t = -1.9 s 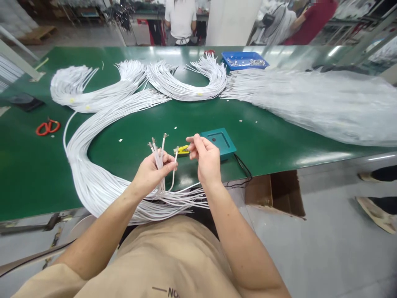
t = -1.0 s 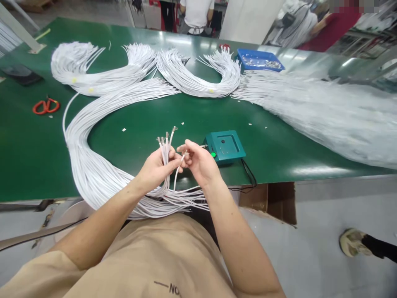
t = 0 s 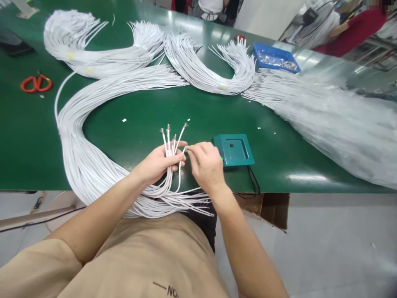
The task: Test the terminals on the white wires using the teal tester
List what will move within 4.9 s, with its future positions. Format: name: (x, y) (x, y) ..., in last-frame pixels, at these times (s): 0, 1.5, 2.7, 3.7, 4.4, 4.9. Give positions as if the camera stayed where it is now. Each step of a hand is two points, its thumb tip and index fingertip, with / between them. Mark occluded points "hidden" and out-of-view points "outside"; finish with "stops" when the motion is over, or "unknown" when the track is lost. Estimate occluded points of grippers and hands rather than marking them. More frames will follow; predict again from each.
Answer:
bunch of white wires with terminals: (171, 152) (172, 150) (171, 144) (168, 146) (170, 152) (175, 162)
left hand: (186, 155)/(186, 145) (185, 154)/(182, 146) (184, 148)/(183, 140) (183, 149)/(181, 138) (188, 155)/(189, 150) (191, 165)/(190, 157)
right hand: (192, 151)/(190, 151) (198, 149)/(194, 141) (201, 147)/(200, 147) (177, 174)/(173, 177) (176, 194)/(171, 197) (198, 147)/(199, 151)

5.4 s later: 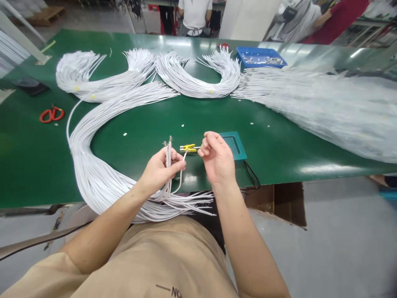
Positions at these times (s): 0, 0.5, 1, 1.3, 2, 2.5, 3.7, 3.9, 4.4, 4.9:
bunch of white wires with terminals: (169, 160) (166, 156) (164, 158) (162, 157) (162, 151) (167, 150) (161, 155) (161, 157) (156, 156) (156, 154)
left hand: (188, 162)/(174, 160) (186, 160)/(174, 157) (184, 161)/(171, 161) (181, 159)/(172, 156) (179, 152)/(178, 143) (180, 151)/(179, 143) (174, 152)/(177, 149) (176, 156)/(178, 153) (173, 155)/(168, 154) (174, 156)/(164, 157)
right hand: (204, 136)/(201, 139) (185, 150)/(185, 155) (182, 143)/(179, 151) (184, 147)/(180, 151) (192, 143)/(190, 141) (195, 146)/(193, 148) (175, 188)/(172, 193) (177, 174)/(174, 180) (169, 151)/(173, 154) (175, 145)/(179, 145)

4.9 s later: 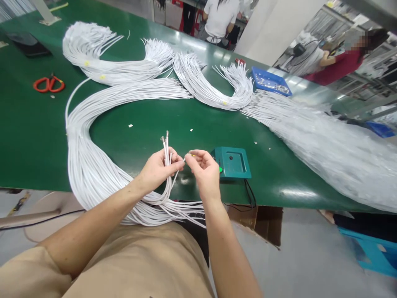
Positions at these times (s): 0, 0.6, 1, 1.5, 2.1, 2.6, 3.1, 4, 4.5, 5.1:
bunch of white wires with terminals: (167, 158) (169, 158) (167, 158) (168, 158) (173, 156) (175, 155) (171, 156) (170, 163) stops
left hand: (185, 164)/(174, 162) (187, 163)/(174, 163) (185, 162)/(173, 162) (185, 162)/(190, 152) (189, 158)/(186, 150) (187, 161)/(186, 152) (186, 160)/(185, 150) (187, 172)/(187, 157) (187, 172)/(184, 155) (187, 170)/(186, 170)
right hand: (190, 153)/(191, 153) (195, 148)/(187, 152) (192, 151)/(187, 154) (190, 157)/(185, 162) (203, 157)/(200, 158) (203, 155)/(200, 156) (180, 176)/(176, 177) (184, 165)/(184, 167) (187, 161)/(188, 161) (193, 155)/(187, 155)

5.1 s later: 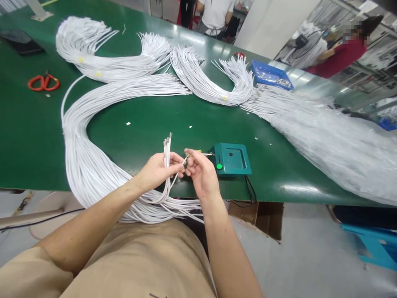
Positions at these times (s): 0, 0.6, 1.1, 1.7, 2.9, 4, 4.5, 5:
bunch of white wires with terminals: (167, 160) (167, 159) (164, 158) (173, 153) (164, 154) (154, 159) (160, 160) (163, 164)
left hand: (186, 167)/(185, 167) (187, 165)/(184, 166) (183, 161)/(188, 153) (189, 157)/(186, 149) (182, 159)/(181, 154) (170, 164)/(171, 155) (175, 159)/(172, 150) (183, 176)/(181, 154)
right hand: (192, 151)/(186, 152) (191, 154)/(186, 154) (186, 161)/(182, 164) (204, 154)/(199, 156) (172, 179)/(167, 176) (167, 179)/(165, 188) (171, 179)/(170, 191) (184, 164)/(182, 169)

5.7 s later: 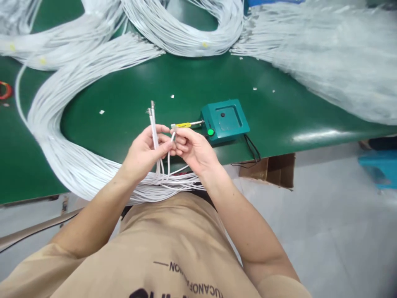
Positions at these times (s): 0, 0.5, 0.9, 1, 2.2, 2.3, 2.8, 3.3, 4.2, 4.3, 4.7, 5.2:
bunch of white wires with terminals: (156, 139) (150, 137) (151, 137) (150, 135) (160, 132) (161, 132) (153, 131) (147, 133) (149, 132) (149, 133) (149, 133) (153, 134)
left hand: (177, 142)/(169, 130) (170, 139)/(166, 122) (168, 137)/(169, 119) (167, 136)/(171, 121) (174, 133)/(172, 122) (174, 134)/(172, 123) (170, 131)/(167, 121) (165, 131)/(168, 126) (168, 135)/(158, 136) (168, 136)/(157, 137) (168, 137)/(158, 137) (168, 137)/(169, 123)
right hand: (175, 124)/(176, 134) (168, 116)/(165, 127) (167, 124)/(168, 128) (170, 124)/(170, 131) (194, 120)/(191, 124) (194, 120)/(191, 124) (177, 132)/(174, 131) (172, 166)/(168, 169) (165, 124)/(166, 132) (166, 119)/(163, 128) (163, 119)/(161, 127) (165, 127)/(165, 132)

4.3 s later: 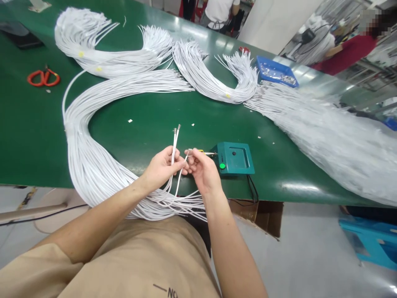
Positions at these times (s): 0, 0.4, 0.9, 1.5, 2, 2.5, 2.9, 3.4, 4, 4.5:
bunch of white wires with terminals: (173, 155) (172, 155) (175, 156) (174, 161) (174, 157) (175, 154) (175, 151) (177, 153) (171, 152) (165, 153)
left hand: (189, 162)/(178, 159) (187, 163)/(178, 159) (187, 163)/(190, 150) (188, 167)/(188, 157) unknown
right hand: (192, 148)/(186, 154) (190, 148)/(184, 153) (188, 154)/(186, 158) (186, 160)/(184, 164) (196, 160)/(189, 158) (203, 158)/(200, 158) (210, 153)/(203, 155) (206, 151)/(202, 147) (179, 189)/(174, 193) (174, 174)/(174, 179)

